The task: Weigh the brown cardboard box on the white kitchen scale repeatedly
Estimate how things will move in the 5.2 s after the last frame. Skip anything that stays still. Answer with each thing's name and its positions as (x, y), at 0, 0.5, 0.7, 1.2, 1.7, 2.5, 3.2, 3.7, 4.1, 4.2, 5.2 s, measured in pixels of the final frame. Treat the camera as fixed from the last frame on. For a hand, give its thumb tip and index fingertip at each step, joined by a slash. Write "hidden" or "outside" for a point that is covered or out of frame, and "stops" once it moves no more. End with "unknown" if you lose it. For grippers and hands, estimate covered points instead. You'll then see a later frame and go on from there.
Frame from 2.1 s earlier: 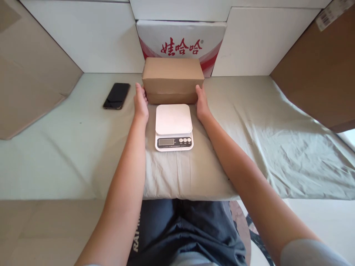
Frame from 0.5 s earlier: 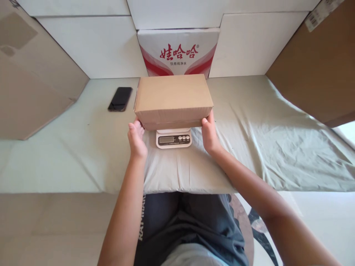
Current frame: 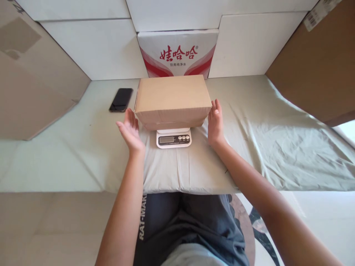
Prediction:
brown cardboard box: (173, 102) (173, 102) (173, 102) (173, 102) (174, 101) (171, 67) (173, 82) stops
left hand: (108, 123)/(129, 106) (119, 120)/(136, 106) (116, 121)/(136, 107) (118, 124)/(140, 109) (126, 124)/(144, 112) (106, 88)/(144, 89) (129, 87)/(153, 88) (125, 88)/(144, 86) (133, 88)/(150, 87) (133, 88)/(150, 87) unknown
right hand: (214, 109)/(215, 97) (215, 106)/(213, 97) (215, 107)/(213, 97) (215, 107)/(212, 98) (212, 110)/(204, 101) (210, 79)/(199, 70) (190, 94)/(191, 82) (202, 85)/(201, 79) (199, 86)/(192, 82) (198, 86)/(192, 82) (191, 90)/(189, 83)

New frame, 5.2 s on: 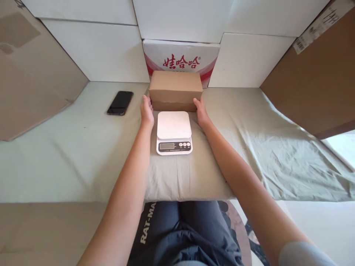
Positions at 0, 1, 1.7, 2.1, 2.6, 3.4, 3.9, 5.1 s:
brown cardboard box: (176, 90) (175, 105) (175, 107) (173, 107) (173, 107) (173, 107) (174, 108) (177, 89)
right hand: (194, 97)/(191, 90) (201, 123)/(201, 104) (200, 125)/(201, 105) (211, 120)/(212, 104) (215, 117)/(214, 106) (216, 116)/(212, 106) (217, 117)/(210, 106) unknown

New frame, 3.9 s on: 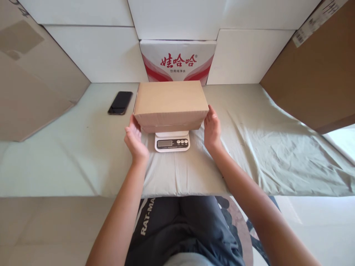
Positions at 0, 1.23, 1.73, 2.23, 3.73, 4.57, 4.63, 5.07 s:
brown cardboard box: (171, 106) (175, 88) (175, 90) (174, 90) (173, 106) stops
left hand: (124, 126)/(134, 113) (139, 93)/(149, 90) (142, 97)/(149, 92) (141, 96)/(148, 91) (130, 129)/(143, 117) (100, 128)/(119, 110) (97, 122)/(121, 107) (117, 117)/(131, 107)

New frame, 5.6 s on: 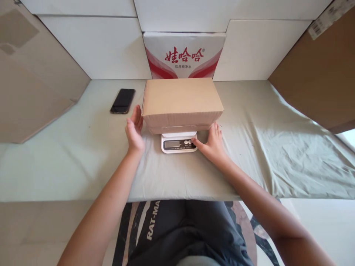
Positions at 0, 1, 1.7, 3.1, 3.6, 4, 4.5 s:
left hand: (125, 117)/(138, 104) (134, 123)/(153, 115) (135, 123)/(148, 109) (136, 124)/(153, 114) (134, 123)/(151, 114) stops
right hand: (191, 138)/(207, 118) (185, 141)/(197, 124) (200, 127)/(205, 116) (208, 132)/(208, 114) (211, 130)/(214, 109) (212, 128)/(214, 108) (213, 127)/(212, 108)

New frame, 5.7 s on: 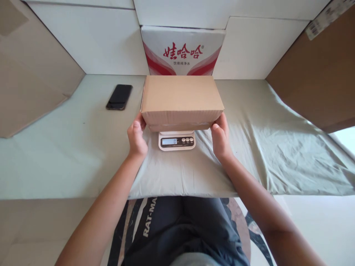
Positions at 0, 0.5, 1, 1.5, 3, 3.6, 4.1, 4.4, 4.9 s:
brown cardboard box: (182, 103) (182, 93) (176, 79) (176, 84) (174, 76) (179, 100) (181, 103) stops
left hand: (132, 121)/(148, 111) (127, 114)/(147, 106) (138, 80)/(152, 84) (138, 85)/(150, 86) (133, 82)/(147, 89) (132, 123)/(147, 111) (136, 124)/(149, 111) (129, 124)/(140, 107) (128, 123)/(139, 107)
right hand: (212, 124)/(209, 105) (215, 123)/(214, 94) (197, 86)/(197, 76) (195, 91)/(196, 83) (194, 86)/(196, 73) (203, 127)/(208, 100) (202, 126)/(205, 102) (208, 123)/(211, 101) (211, 123)/(214, 101)

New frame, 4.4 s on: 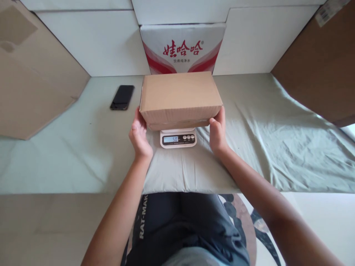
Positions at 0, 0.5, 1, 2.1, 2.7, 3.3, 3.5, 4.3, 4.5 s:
left hand: (131, 122)/(141, 106) (130, 122)/(141, 106) (129, 122)/(140, 106) (134, 123)/(147, 109) (136, 123)/(150, 111) (133, 122)/(145, 109) (132, 122)/(144, 108) (135, 122)/(147, 110) (133, 122)/(147, 110)
right hand: (208, 120)/(211, 97) (211, 120)/(214, 97) (213, 119)/(216, 97) (208, 120)/(206, 101) stops

